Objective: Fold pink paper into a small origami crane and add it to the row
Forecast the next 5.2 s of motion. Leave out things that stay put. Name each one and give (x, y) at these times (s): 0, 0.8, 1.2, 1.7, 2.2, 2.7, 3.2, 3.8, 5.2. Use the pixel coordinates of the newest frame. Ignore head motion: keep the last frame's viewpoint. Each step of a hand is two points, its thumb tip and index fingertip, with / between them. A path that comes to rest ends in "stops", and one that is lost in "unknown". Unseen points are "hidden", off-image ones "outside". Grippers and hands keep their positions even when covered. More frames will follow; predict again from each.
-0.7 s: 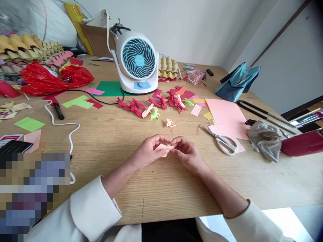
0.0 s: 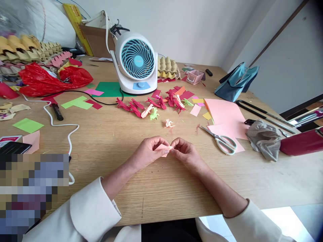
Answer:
left hand: (172, 150)/(169, 149) (172, 150)/(171, 149) (173, 150)/(171, 148) (172, 150)/(173, 147) (173, 151)/(173, 147) (172, 152)/(173, 148) (173, 152)/(172, 147) (174, 150)/(169, 148) (168, 152)/(168, 156)

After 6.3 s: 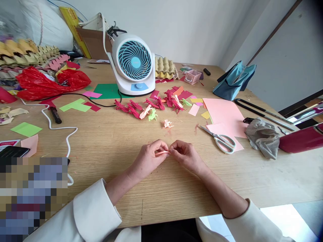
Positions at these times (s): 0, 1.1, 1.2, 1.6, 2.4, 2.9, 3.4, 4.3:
left hand: (169, 153)/(167, 153) (169, 146)/(164, 151) (168, 145)/(163, 151) (169, 146)/(167, 149) (167, 142)/(165, 151) (163, 140)/(160, 149) (165, 143)/(163, 148) (164, 141)/(164, 141)
right hand: (168, 149)/(170, 153) (167, 150)/(168, 151) (165, 152)/(166, 152) (169, 150)/(170, 153) (163, 152)/(166, 160) (163, 152)/(166, 161) (164, 153)/(168, 159) (171, 153)/(163, 149)

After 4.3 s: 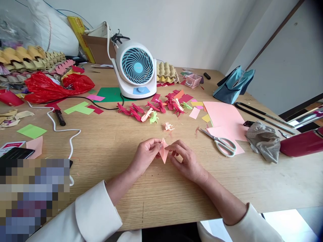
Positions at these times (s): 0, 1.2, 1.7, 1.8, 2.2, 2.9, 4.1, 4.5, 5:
folded pink origami paper: (164, 151) (168, 162) (167, 161) (165, 163) (164, 165) (165, 164) (165, 159) (165, 163) (165, 163)
left hand: (166, 143)/(165, 144) (169, 159)/(167, 159) (166, 161)/(165, 163) (166, 160)/(164, 165) (165, 160)/(165, 164) (164, 159)/(166, 163) (162, 169)/(166, 165) (164, 166)/(165, 169) (159, 167)/(168, 164)
right hand: (172, 155)/(164, 151) (171, 156)/(171, 159) (172, 157)/(171, 160) (172, 157)/(170, 160) (171, 161)/(169, 163) (171, 158)/(171, 160) (171, 163)/(164, 158) (171, 161)/(165, 150) (171, 163)/(164, 159)

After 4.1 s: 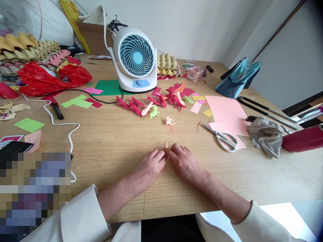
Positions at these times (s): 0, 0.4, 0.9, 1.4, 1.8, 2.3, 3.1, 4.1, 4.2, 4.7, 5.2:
left hand: (162, 163)/(167, 159) (165, 161)/(166, 163) (160, 161)/(169, 158) (163, 157)/(166, 158) (163, 150)/(166, 151) (157, 159)/(168, 153) (154, 164)/(167, 154) (155, 167)/(168, 162) (155, 168)/(166, 164) (154, 168)/(163, 168) (151, 167)/(165, 171)
right hand: (171, 157)/(165, 152) (172, 155)/(165, 145) (172, 158)/(165, 153) (172, 159)/(166, 159) (172, 159)/(167, 161) (172, 159)/(166, 160) (173, 160)/(166, 158) (176, 164)/(166, 161) (177, 165)/(165, 162) (178, 170)/(166, 166) (181, 173)/(166, 172)

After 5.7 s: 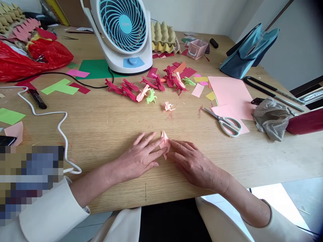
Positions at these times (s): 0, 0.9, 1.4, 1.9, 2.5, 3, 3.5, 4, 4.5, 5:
folded pink origami paper: (165, 144) (165, 143) (164, 143) (172, 141) (167, 141) (168, 142) (165, 142) (166, 140) (173, 136) (169, 140)
left hand: (156, 161)/(169, 149) (158, 163)/(167, 148) (162, 137)/(160, 135) (175, 138)/(172, 134) (172, 138)/(165, 141) (172, 137)/(165, 142) (168, 136)/(166, 141) (164, 130)/(165, 131) (170, 139)/(172, 139) (168, 143)/(168, 145)
right hand: (180, 162)/(167, 157) (172, 169)/(165, 167) (173, 149)/(170, 153) (174, 139)/(177, 142) (170, 137)/(173, 140) (173, 135)/(175, 141) (177, 134)/(172, 141) (177, 130)/(177, 136) (176, 134)/(179, 136) (170, 143)/(170, 145)

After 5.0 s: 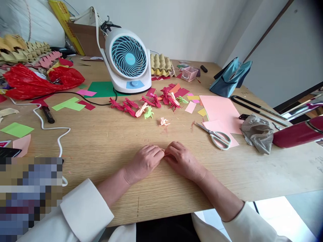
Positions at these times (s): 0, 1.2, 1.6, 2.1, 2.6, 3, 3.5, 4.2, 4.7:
right hand: (165, 156)/(165, 157) (163, 156)/(163, 159) (163, 157)/(163, 160) (163, 156)/(163, 159) (164, 155)/(164, 158) (165, 155)/(166, 158) (169, 155)/(170, 158) (165, 155)/(169, 158) (171, 154)/(174, 158)

